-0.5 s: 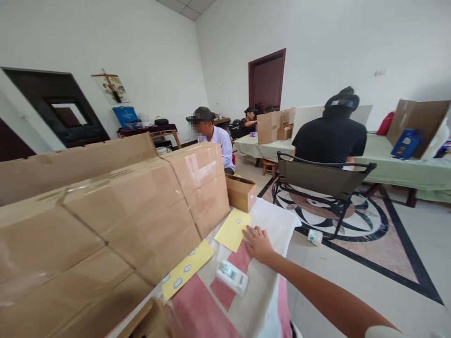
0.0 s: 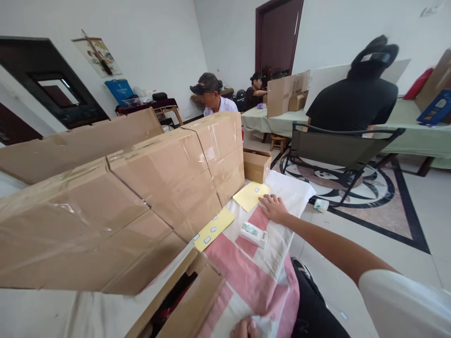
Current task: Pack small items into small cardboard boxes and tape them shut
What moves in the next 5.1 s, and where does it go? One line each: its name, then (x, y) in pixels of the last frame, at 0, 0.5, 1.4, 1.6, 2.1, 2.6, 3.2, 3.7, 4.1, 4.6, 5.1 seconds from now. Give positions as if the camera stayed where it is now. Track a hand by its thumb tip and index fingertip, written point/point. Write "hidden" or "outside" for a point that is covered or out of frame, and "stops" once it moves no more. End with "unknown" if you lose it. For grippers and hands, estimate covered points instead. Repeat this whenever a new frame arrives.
small blue-edged label sticker: hidden (255, 317) outside outside (221, 254) (216, 264) (209, 261) (209, 265) (208, 265) (206, 264) hidden
right hand: (262, 208)/(259, 199) (262, 208)/(258, 199) outside outside (225, 254)/(224, 259) (221, 259)/(214, 266) (214, 255)/(209, 264) (214, 258)/(210, 266) (216, 255)/(209, 264) (210, 262)/(205, 261) (214, 264)/(206, 274)

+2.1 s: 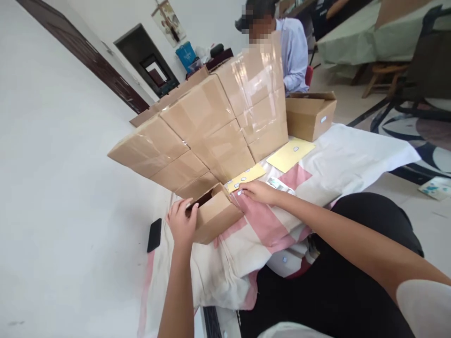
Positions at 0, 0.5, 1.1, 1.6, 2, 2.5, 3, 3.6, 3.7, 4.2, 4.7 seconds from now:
small blue-edged label sticker: (240, 192) (236, 199) (232, 196) (231, 198) (230, 198) (229, 197) hidden hidden hidden hidden hidden
right hand: (243, 193)/(241, 196) (240, 197)/(235, 200) (237, 194)/(232, 198) (236, 195)/(233, 199) (239, 194)/(232, 198) (233, 197)/(230, 195) (235, 199)/(229, 203) (238, 207)/(227, 199) (240, 207)/(229, 201) (232, 201)/(222, 185) (225, 212)/(216, 199)

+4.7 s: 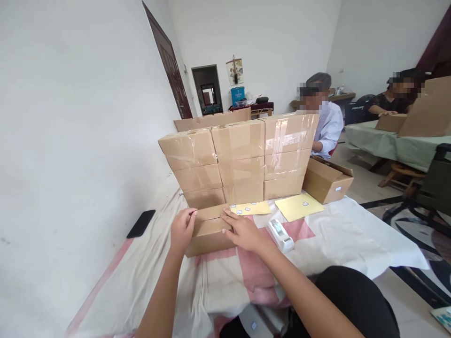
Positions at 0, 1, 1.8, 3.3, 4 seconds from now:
left hand: (195, 213)/(197, 213) (199, 214)/(203, 214) (202, 219)/(202, 224) (205, 222)/(207, 224) (202, 231)/(205, 225)
right hand: (224, 232)/(220, 216) (227, 242)/(220, 217) (228, 245)/(220, 218) (226, 244)/(220, 218) (225, 238)/(220, 219)

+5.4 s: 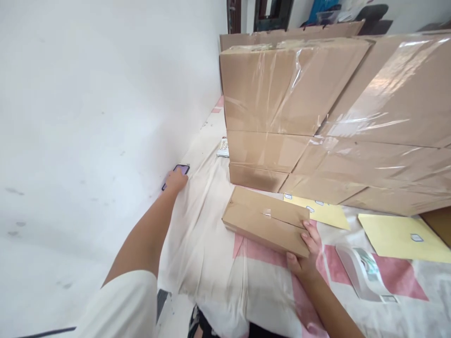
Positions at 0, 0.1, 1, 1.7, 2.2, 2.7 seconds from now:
left hand: (185, 176)/(180, 173) (186, 176)/(181, 174) (195, 175)/(188, 173) (198, 174)/(193, 171) (185, 175)/(177, 174) (187, 176)/(180, 174)

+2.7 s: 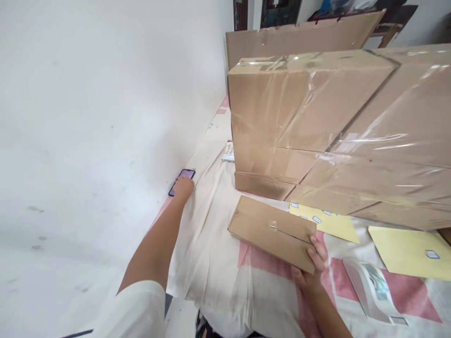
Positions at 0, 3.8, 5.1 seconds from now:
right hand: (292, 262)/(307, 251) (294, 285)/(288, 266) (216, 150)/(226, 135)

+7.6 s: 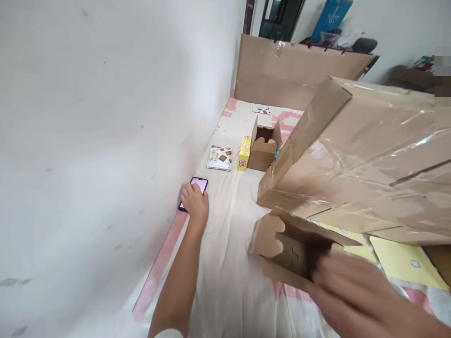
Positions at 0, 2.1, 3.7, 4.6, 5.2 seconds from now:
small brown cardboard box: (300, 252) (300, 252) (312, 262) (322, 270) (359, 304)
white snack packet: (220, 158) (326, 240) (303, 258) stops
left hand: (202, 192)/(198, 188) (203, 189)/(205, 186) (235, 203)/(235, 204) (275, 280)/(273, 251) (329, 336)/(317, 285)

